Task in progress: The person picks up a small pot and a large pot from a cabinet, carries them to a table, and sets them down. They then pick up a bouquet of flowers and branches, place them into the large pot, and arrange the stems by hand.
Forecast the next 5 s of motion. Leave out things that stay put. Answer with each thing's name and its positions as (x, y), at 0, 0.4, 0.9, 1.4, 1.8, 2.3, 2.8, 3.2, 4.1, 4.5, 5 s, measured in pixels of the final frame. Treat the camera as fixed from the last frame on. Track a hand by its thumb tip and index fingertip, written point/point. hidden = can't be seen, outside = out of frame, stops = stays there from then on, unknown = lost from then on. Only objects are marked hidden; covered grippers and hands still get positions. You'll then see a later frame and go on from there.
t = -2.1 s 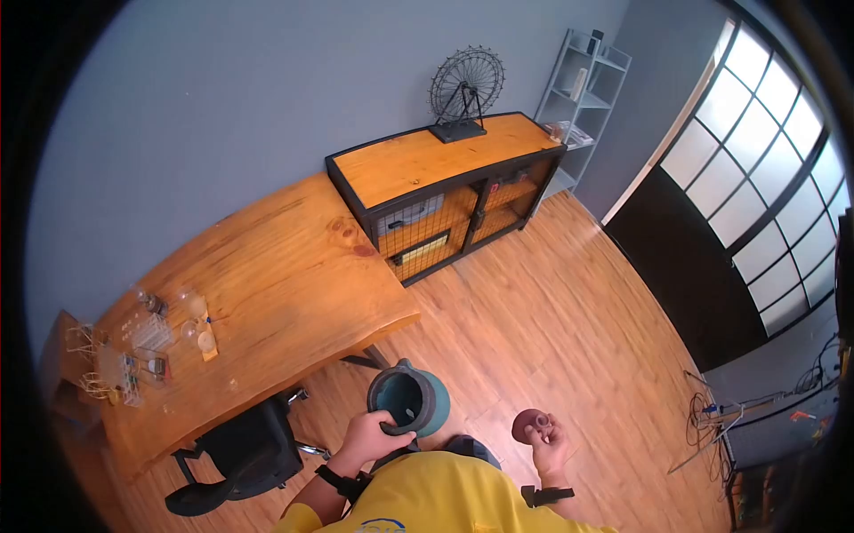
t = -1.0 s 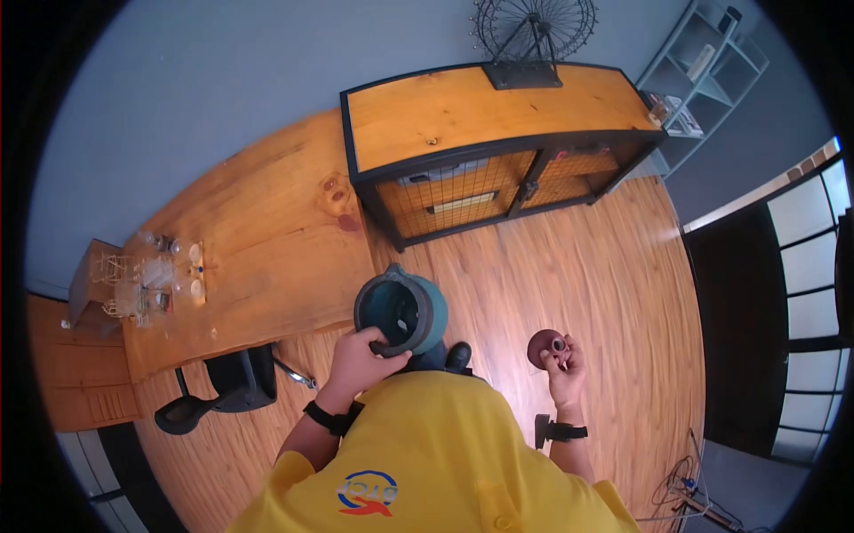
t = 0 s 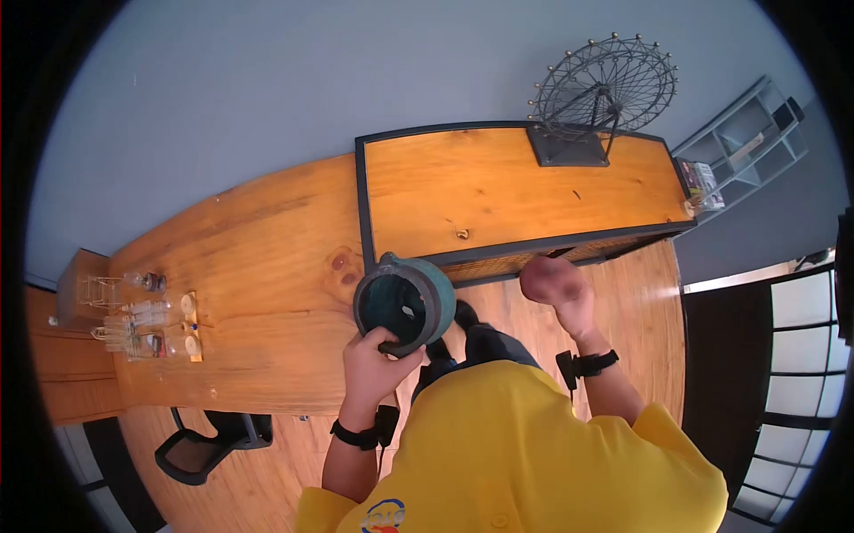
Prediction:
large teal ceramic pot: (404, 304) (410, 235) (411, 162) (407, 146) (414, 141) (437, 142) (444, 137) (421, 140) (422, 139) (418, 144) (417, 145)
small maroon pot: (543, 278) (511, 197) (487, 151) (476, 144) (476, 145) (495, 161) (507, 163) (485, 138) (477, 140) stops
left hand: (418, 348)/(397, 345) (427, 268)/(408, 267) (432, 177)/(413, 178) (426, 156)/(408, 159) (432, 152)/(412, 154) (452, 152)/(434, 152) (463, 147)/(444, 149) (443, 148)/(422, 152) (437, 149)/(413, 131) (418, 153)/(388, 118) (396, 140)/(408, 105)
right hand: (541, 285)/(555, 289) (513, 197)/(529, 202) (488, 149)/(502, 153) (476, 142)/(488, 146) (475, 143)/(487, 146) (496, 160)/(510, 161) (508, 162)/(520, 165) (484, 136)/(496, 140) (474, 137)/(491, 135) stops

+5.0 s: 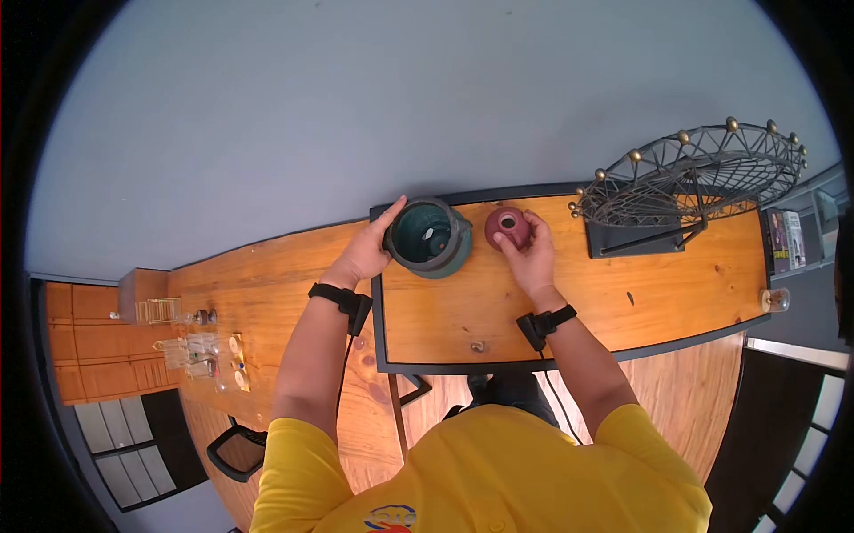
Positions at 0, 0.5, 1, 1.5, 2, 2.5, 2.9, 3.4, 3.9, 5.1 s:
left hand: (393, 249)/(405, 198) (382, 246)/(400, 204) (380, 240)/(387, 206) (380, 251)/(380, 207) (425, 279)/(399, 238) (423, 275)/(397, 241) (418, 287)/(364, 236) (408, 387)/(396, 371) (403, 463)/(399, 464) outside
right hand: (499, 236)/(524, 217) (500, 238)/(521, 215) (497, 241)/(515, 216) (493, 241)/(517, 214) (486, 240)/(514, 216) (485, 241)/(514, 217) (504, 280)/(539, 241) (507, 332)/(511, 311) (443, 417)/(450, 402) outside

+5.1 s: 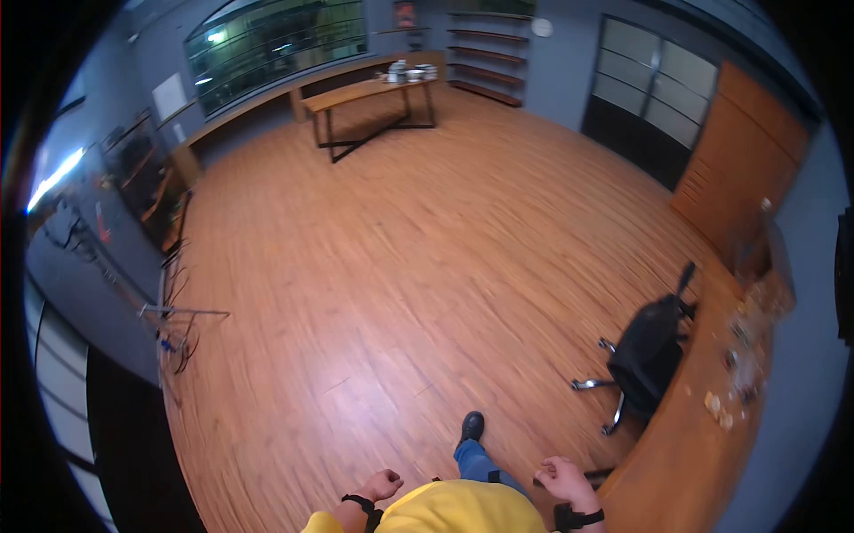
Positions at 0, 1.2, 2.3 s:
left hand: (404, 481)/(397, 479) (399, 373)/(396, 375) (392, 262)/(392, 268)
right hand: (539, 474)/(547, 465) (539, 366)/(542, 372) (505, 267)/(509, 273)

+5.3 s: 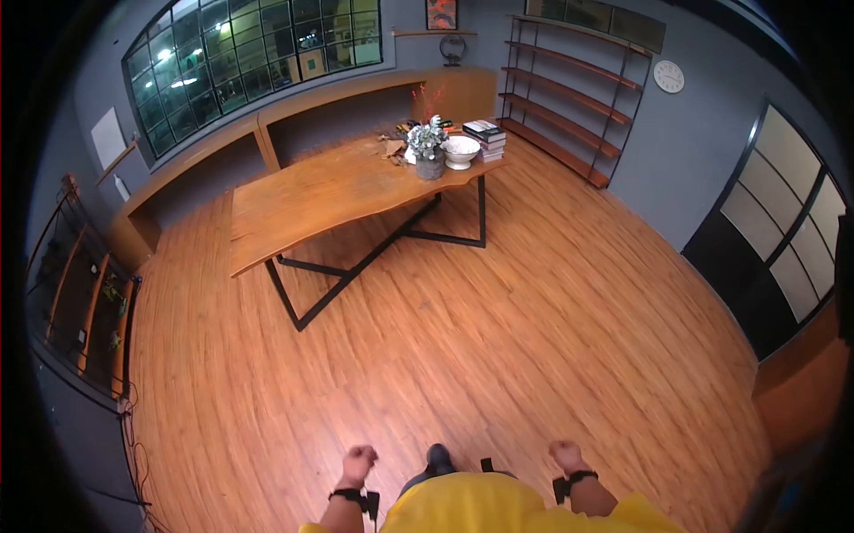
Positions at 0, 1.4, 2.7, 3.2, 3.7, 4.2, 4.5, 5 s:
left hand: (371, 453)/(373, 453) (382, 365)/(377, 369) (357, 224)/(355, 226) (365, 207)/(356, 208) (361, 204)/(353, 199) (354, 204)/(351, 201) stops
right hand: (550, 449)/(551, 453) (533, 369)/(533, 367) (448, 145)/(452, 150) (440, 144)/(439, 146) (433, 142)/(435, 149) (434, 145)/(435, 151) (431, 137)/(431, 144) (428, 138)/(428, 143)

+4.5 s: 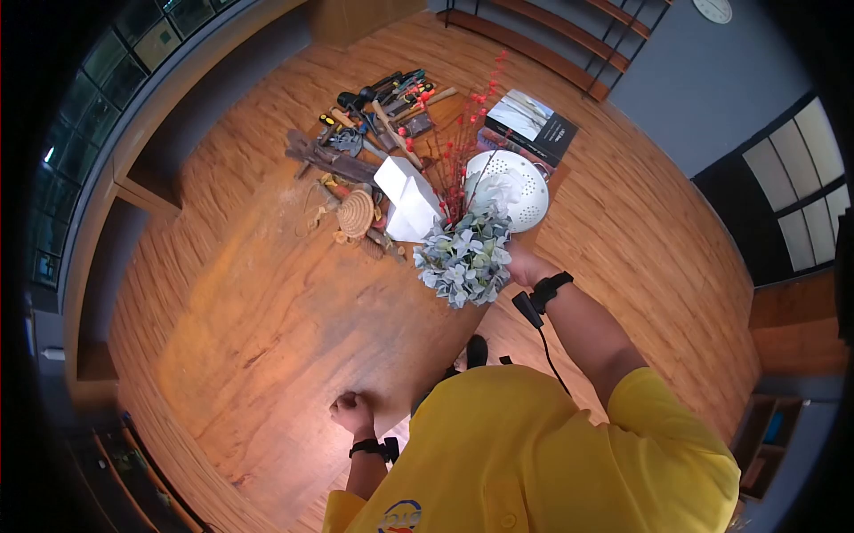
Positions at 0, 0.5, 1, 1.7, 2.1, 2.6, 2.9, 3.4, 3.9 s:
gray vase with pale flowers and red branches: (464, 253) (465, 253) (472, 257) (551, 297) (597, 334) (613, 371) (612, 383) (596, 407) (592, 414)
left hand: (355, 398)/(352, 397) (354, 398)/(355, 399) (353, 398)/(354, 398) (351, 391)/(352, 392) (370, 356)/(359, 350) (387, 338)/(376, 330) (388, 337)/(379, 331) (403, 332)/(394, 326) (462, 318)/(453, 314)
right hand: (476, 243)/(469, 242) (473, 250)/(464, 246) (479, 259)/(471, 252) (565, 298)/(553, 290) (612, 338)/(600, 329) (623, 380)/(614, 369) (619, 392)/(612, 383) (597, 418)/(592, 413) (594, 419)/(592, 419)

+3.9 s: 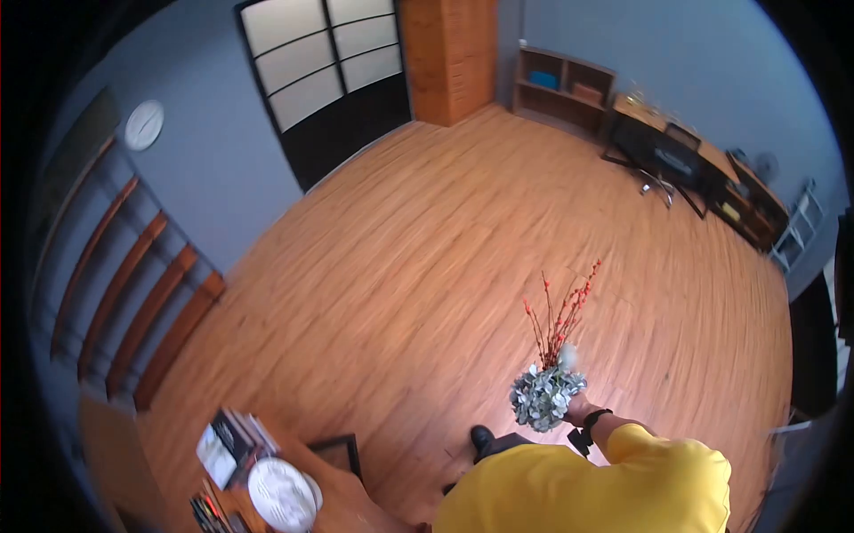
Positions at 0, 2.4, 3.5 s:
gray vase with pale flowers and red branches: (547, 392) (506, 263) (524, 247)
left hand: (430, 526)/(428, 530) (359, 215)/(359, 219) (414, 169)/(414, 173)
right hand: (552, 395)/(552, 390) (501, 265)/(506, 268) (497, 246)/(511, 254)

